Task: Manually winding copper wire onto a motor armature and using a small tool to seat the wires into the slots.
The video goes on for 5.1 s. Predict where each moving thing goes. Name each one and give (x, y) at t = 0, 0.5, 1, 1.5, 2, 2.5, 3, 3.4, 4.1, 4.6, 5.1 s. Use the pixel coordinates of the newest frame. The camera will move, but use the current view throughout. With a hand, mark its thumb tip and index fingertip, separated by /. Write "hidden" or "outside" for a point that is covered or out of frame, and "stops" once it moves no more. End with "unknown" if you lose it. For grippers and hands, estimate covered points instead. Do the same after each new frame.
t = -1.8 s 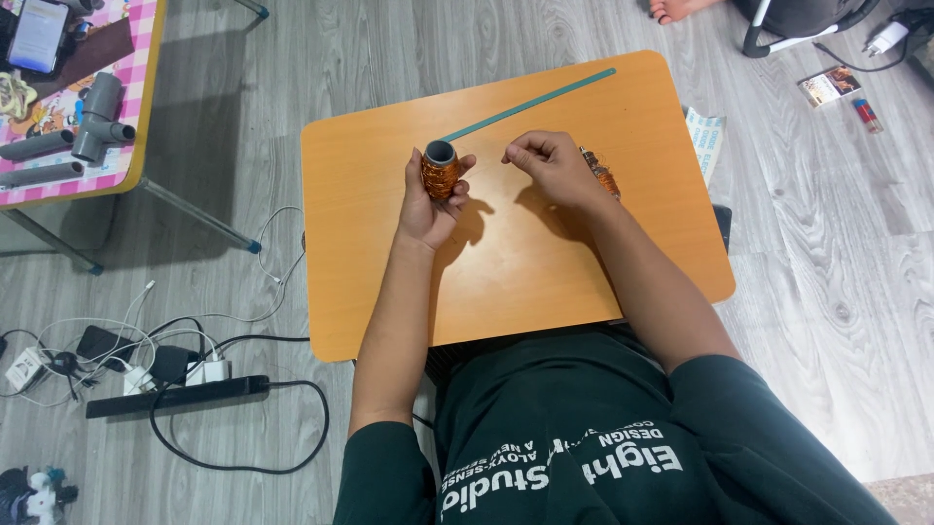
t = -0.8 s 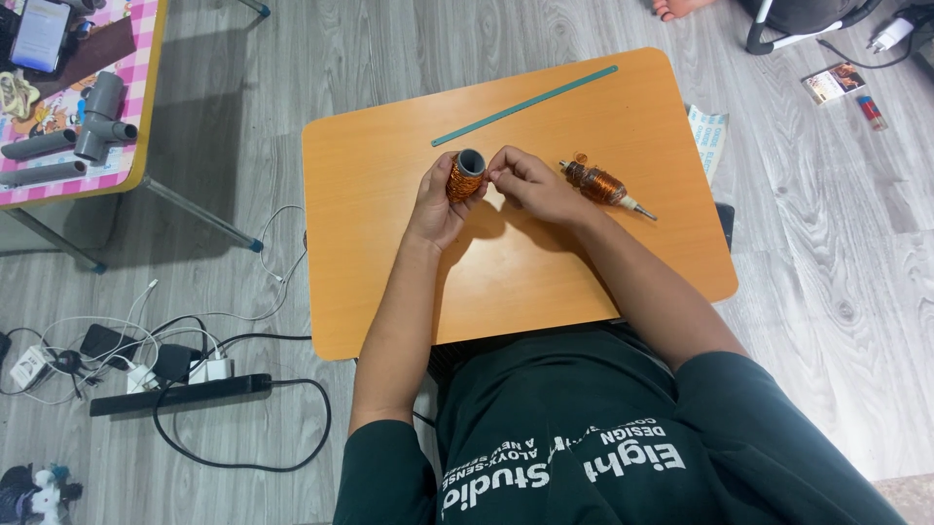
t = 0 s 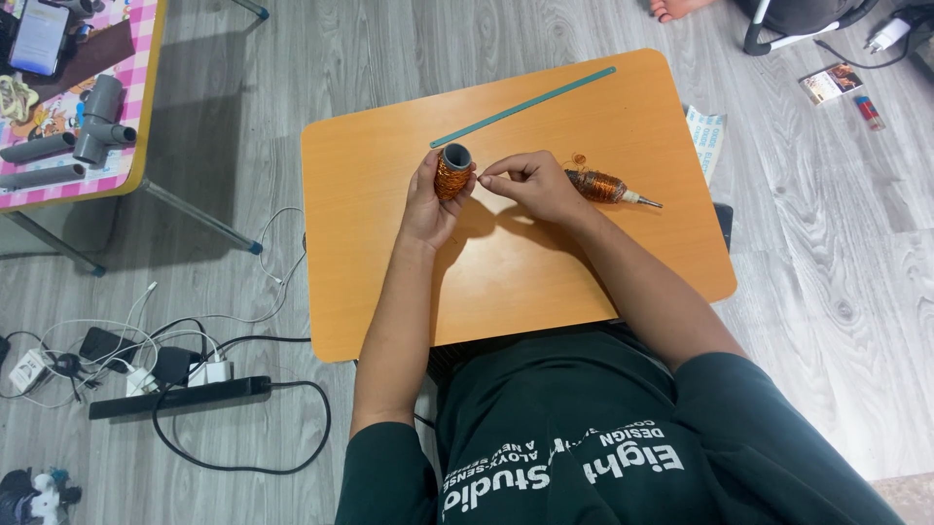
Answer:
grey tube spool wound with copper wire: (452, 172) (458, 178) (469, 201) (471, 202) (466, 203) (450, 193) (457, 193) (475, 195) (465, 193) (469, 186) (465, 179)
left hand: (430, 152)/(447, 154) (435, 159)/(455, 158) (453, 179)/(491, 167) (454, 180)/(490, 159) (446, 185)/(490, 158) (423, 177)/(469, 145) (430, 177)/(470, 144) (457, 175)/(486, 155) (452, 173)/(474, 149) (495, 194)/(480, 164) (490, 182)/(472, 160)
right hand: (487, 186)/(481, 179) (493, 159)/(489, 153) (503, 157)/(502, 150) (505, 165)/(499, 160) (508, 153)/(505, 149) (507, 153)/(502, 149) (501, 153)/(487, 148) (494, 176)/(484, 142) (503, 162)/(493, 167) (504, 178)/(499, 188) (496, 182)/(493, 193)

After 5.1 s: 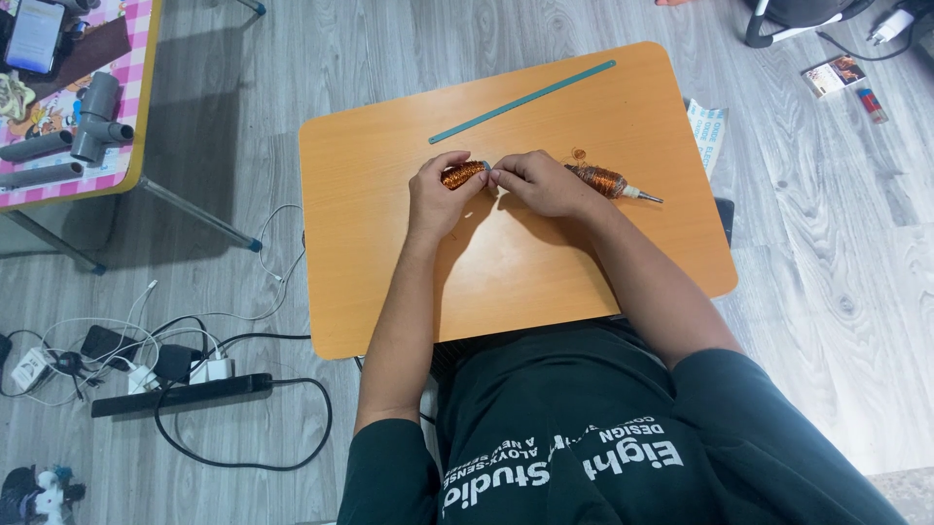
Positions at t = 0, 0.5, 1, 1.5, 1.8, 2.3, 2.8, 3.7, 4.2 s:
grey tube spool wound with copper wire: (464, 175) (457, 170) (456, 168) (452, 164) (452, 164) (445, 160) (449, 165) (474, 179) (452, 158)
left hand: (489, 178)/(471, 156) (482, 169)/(461, 153) (479, 167)/(460, 152) (462, 151)/(448, 142) (446, 144)/(446, 137) (431, 144)/(436, 133) (426, 147)/(445, 138) (492, 181)/(466, 143) (444, 143)/(442, 141)
right hand: (495, 178)/(492, 189) (494, 179)/(489, 185) (492, 176)/(486, 183) (481, 189)/(469, 191) (480, 186)/(469, 187) (479, 182)/(475, 189) (482, 177)/(488, 199) (495, 168)/(505, 190) (486, 182)/(469, 189)

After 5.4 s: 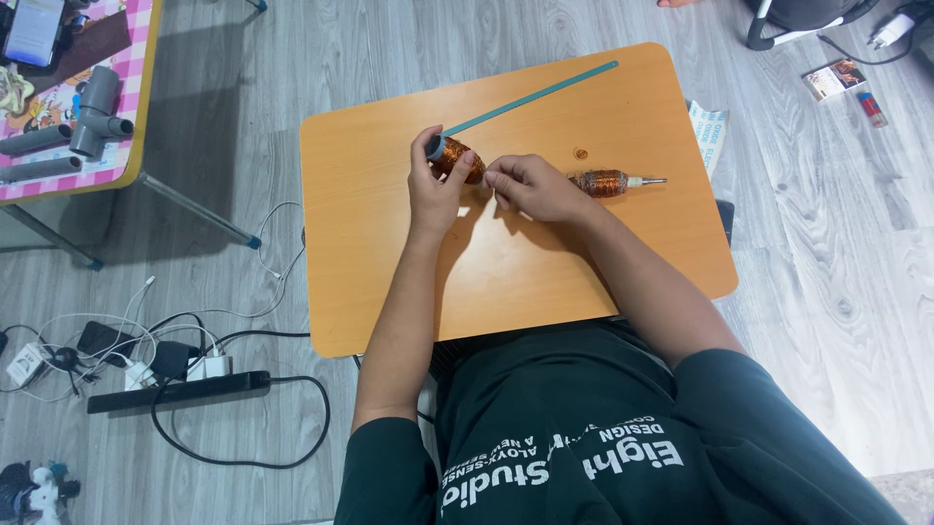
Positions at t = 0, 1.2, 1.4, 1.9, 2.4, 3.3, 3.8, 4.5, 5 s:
grey tube spool wound with copper wire: (457, 159) (463, 171) (460, 168) (466, 172) (473, 183) (455, 153) (458, 159) (478, 177) (452, 152)
left hand: (471, 153)/(440, 126) (465, 161)/(454, 136) (471, 161)/(441, 130) (484, 169)/(476, 152) (488, 177)/(478, 166) (452, 153)/(443, 144) (485, 165)/(452, 145) (485, 190)/(473, 159) (459, 149)/(450, 126)
right hand: (489, 178)/(485, 193) (499, 153)/(494, 165) (490, 182)/(485, 179) (488, 186)/(487, 182) (488, 184)/(489, 178) (492, 182)/(490, 182) (493, 168)/(488, 166) (499, 155)/(502, 163) (484, 175)/(489, 183)

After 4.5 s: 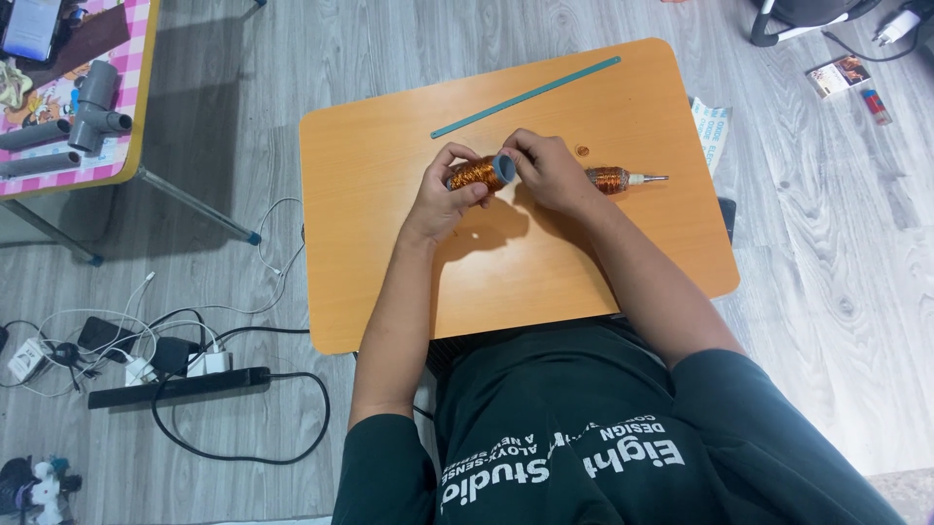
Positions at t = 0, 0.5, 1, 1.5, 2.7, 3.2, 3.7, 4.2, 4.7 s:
grey tube spool wound with copper wire: (479, 175) (453, 150) (459, 148) (460, 147) (460, 148) (459, 160) (475, 165) (480, 177) (490, 199)
left hand: (486, 187)/(474, 156) (460, 146)/(451, 123) (476, 149)/(450, 115) (458, 145)/(443, 121) (436, 139)/(451, 135) (447, 143)/(462, 129) (469, 150)/(466, 142) (491, 182)/(483, 156) (486, 199)/(490, 171)
right hand: (501, 152)/(503, 161) (486, 173)/(490, 181) (491, 169)/(483, 166) (486, 171)/(472, 165) (478, 180)/(486, 200) (493, 170)/(494, 176) stops

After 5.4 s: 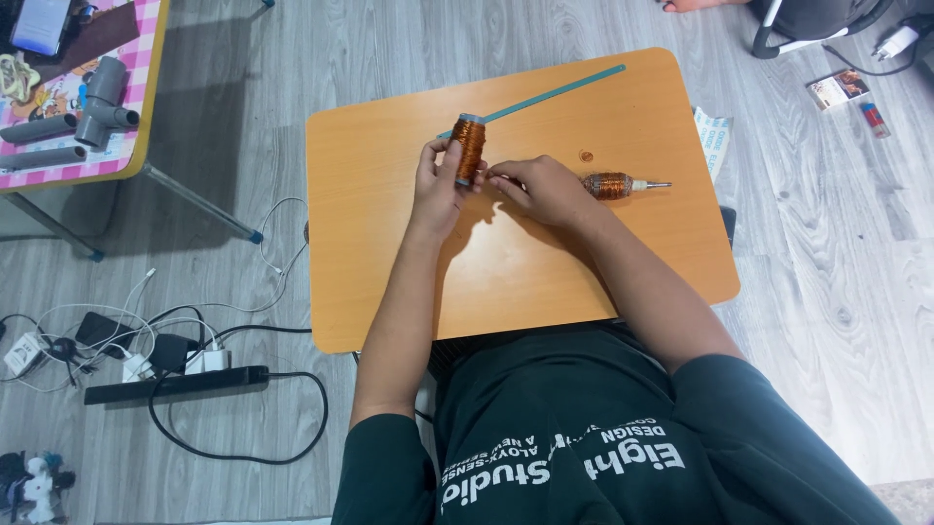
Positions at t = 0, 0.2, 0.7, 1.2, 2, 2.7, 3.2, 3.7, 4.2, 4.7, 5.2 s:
grey tube spool wound with copper wire: (467, 150) (467, 150) (473, 163) (469, 159) (472, 169) (485, 200) (474, 162) (460, 150) (466, 155) (465, 167) (469, 176)
left hand: (455, 142)/(454, 142) (481, 154)/(453, 146) (496, 177)/(453, 151) (487, 178)/(469, 131) (451, 161)/(474, 149) (492, 218)/(497, 183) (489, 172)/(475, 140) (474, 155)/(454, 127) (444, 140)/(462, 145) (455, 151)/(461, 143) (476, 168)/(454, 132)
right hand: (496, 181)/(488, 175) (498, 185)/(494, 181) (499, 179)/(504, 175) (487, 196)/(494, 196) (497, 179)/(514, 190) (501, 185)/(514, 192) (506, 168)/(501, 169) (507, 161)/(502, 160) (497, 165)/(501, 176) (500, 162)/(510, 174) (495, 172)/(504, 177)

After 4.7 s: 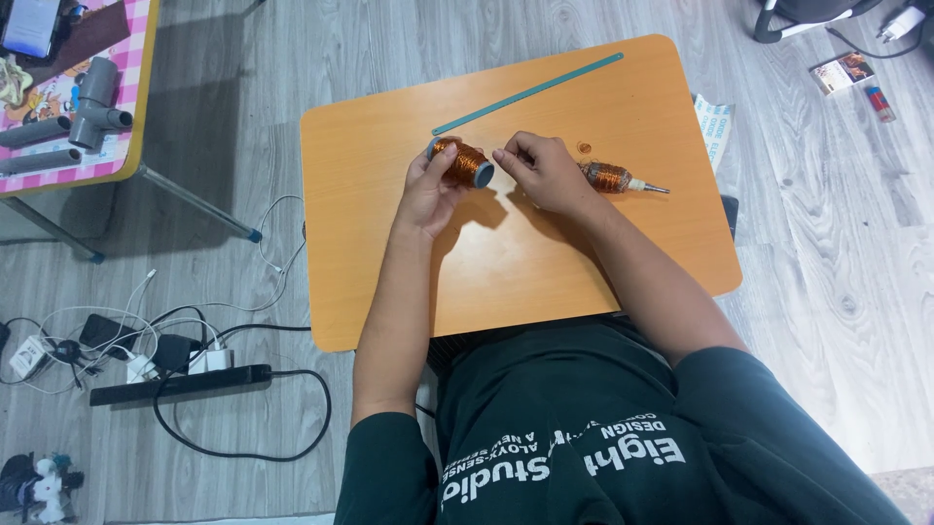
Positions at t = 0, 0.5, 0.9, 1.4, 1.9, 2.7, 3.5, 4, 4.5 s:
grey tube spool wound with copper wire: (461, 163) (466, 172) (472, 167) (475, 177) (494, 208) (458, 150) (461, 143) (459, 141) (462, 164)
motor armature with copper windings: (607, 178) (607, 178) (607, 178) (607, 178) (607, 178) (607, 178) (550, 170) (524, 166) (527, 167)
left hand: (451, 147)/(457, 139) (473, 164)/(450, 127) (492, 183)/(481, 142) (492, 188)/(479, 163) (502, 218)/(497, 196) (470, 162)/(457, 131) (477, 151)/(434, 128) (447, 135)/(443, 131) (447, 138)/(448, 139)
right hand: (496, 157)/(507, 169) (491, 167)/(501, 172) (499, 182)/(500, 178) (494, 187)/(499, 176) (489, 183)/(489, 184) (501, 166)/(497, 164) (499, 174)/(486, 165) (498, 175)/(497, 164) (503, 160)/(498, 157)

